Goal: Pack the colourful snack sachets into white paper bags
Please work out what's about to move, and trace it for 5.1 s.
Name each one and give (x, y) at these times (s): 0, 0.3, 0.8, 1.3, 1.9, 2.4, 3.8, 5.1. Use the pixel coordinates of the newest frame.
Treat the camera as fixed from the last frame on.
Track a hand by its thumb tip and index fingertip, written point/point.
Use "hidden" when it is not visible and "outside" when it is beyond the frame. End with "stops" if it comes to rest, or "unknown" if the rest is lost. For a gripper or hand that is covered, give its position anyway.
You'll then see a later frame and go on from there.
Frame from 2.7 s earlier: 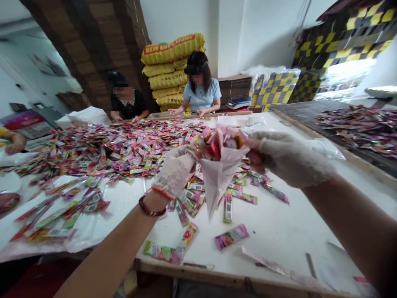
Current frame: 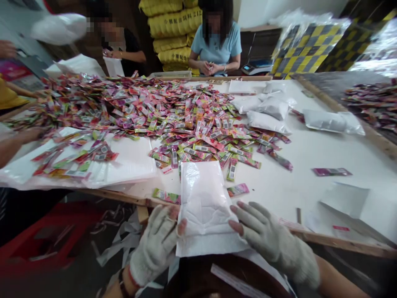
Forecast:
white padded bag: (206, 207) (204, 193) (213, 201) (260, 171) (329, 128) stops
left hand: (174, 234)/(185, 223) (181, 219)/(187, 219) (198, 204)/(200, 205) (190, 147)/(191, 150) (198, 152)/(200, 150) (181, 158)/(181, 156) unknown
right hand: (247, 234)/(231, 232) (236, 209)/(234, 214) (223, 192)/(219, 197) unknown

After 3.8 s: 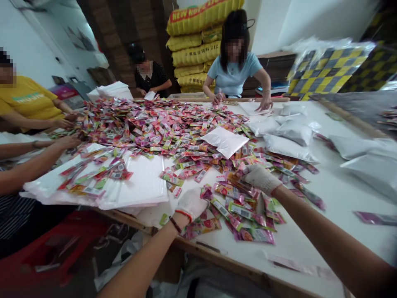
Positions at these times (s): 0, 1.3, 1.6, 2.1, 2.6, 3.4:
bunch of colourful snack sachets: hidden hidden (238, 183) (242, 206) (254, 178) (269, 194)
right hand: (241, 177)/(244, 178) (246, 178)/(243, 171) (241, 185)/(242, 184) (243, 219)/(244, 210) (258, 185)/(253, 181) (269, 205)/(272, 192)

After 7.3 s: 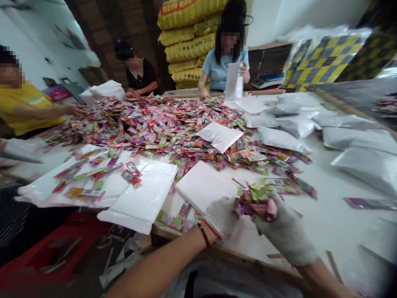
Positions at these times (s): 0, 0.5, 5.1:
white padded bag: (205, 190) (200, 192) (227, 237)
bunch of colourful snack sachets: (254, 203) (240, 199) hidden
left hand: (238, 213)/(239, 209) (233, 196)/(237, 201) (181, 252)/(185, 232)
right hand: (256, 214)/(257, 201) (243, 208)/(241, 203) outside

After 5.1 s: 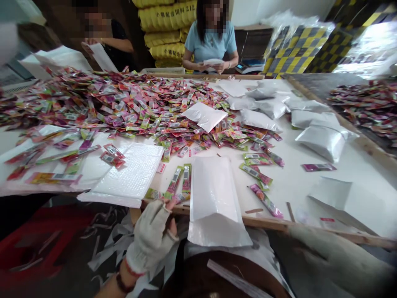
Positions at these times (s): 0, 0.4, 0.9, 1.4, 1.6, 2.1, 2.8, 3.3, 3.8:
white padded bag: (215, 200) (215, 202) (211, 189) (251, 152) (332, 86) (351, 114) stops
bunch of colourful snack sachets: hidden hidden hidden hidden hidden hidden hidden (251, 148) (235, 149)
left hand: (174, 218)/(177, 201) (195, 227)/(207, 222) (193, 202)/(189, 202) (175, 178)/(178, 168) (175, 167)/(171, 173) (177, 163)/(178, 160) (201, 154)/(200, 147) (210, 146)/(212, 141) (224, 155)/(228, 150)
right hand: (294, 236)/(285, 231) (247, 230)/(232, 222) (237, 202)/(245, 206) (270, 155)/(260, 153) (285, 148)/(277, 145) (264, 166)/(257, 164) (256, 141)/(256, 141) (254, 151)/(251, 151) (243, 150)/(241, 147)

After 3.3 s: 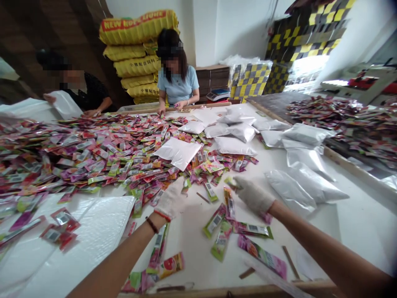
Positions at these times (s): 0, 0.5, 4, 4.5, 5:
bunch of colourful snack sachets: (230, 182) (215, 185) (216, 166) (213, 179) (217, 180)
left hand: (185, 189)/(187, 182) (203, 195)/(207, 187) (186, 193)/(183, 183) (200, 193)/(204, 180) (204, 185)/(202, 173)
right hand: (233, 185)/(231, 184) (223, 183)/(221, 179) (214, 172)/(217, 170) (222, 185)/(225, 184) unknown

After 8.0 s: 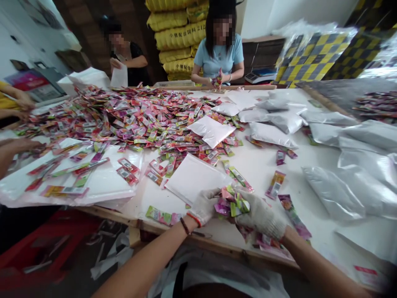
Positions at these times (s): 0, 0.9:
white padded bag: (195, 180) (196, 171)
bunch of colourful snack sachets: (231, 203) (224, 194)
left hand: (224, 199)/(230, 194) (223, 191)/(223, 184)
right hand: (238, 216)/(232, 202) (224, 203)/(224, 195)

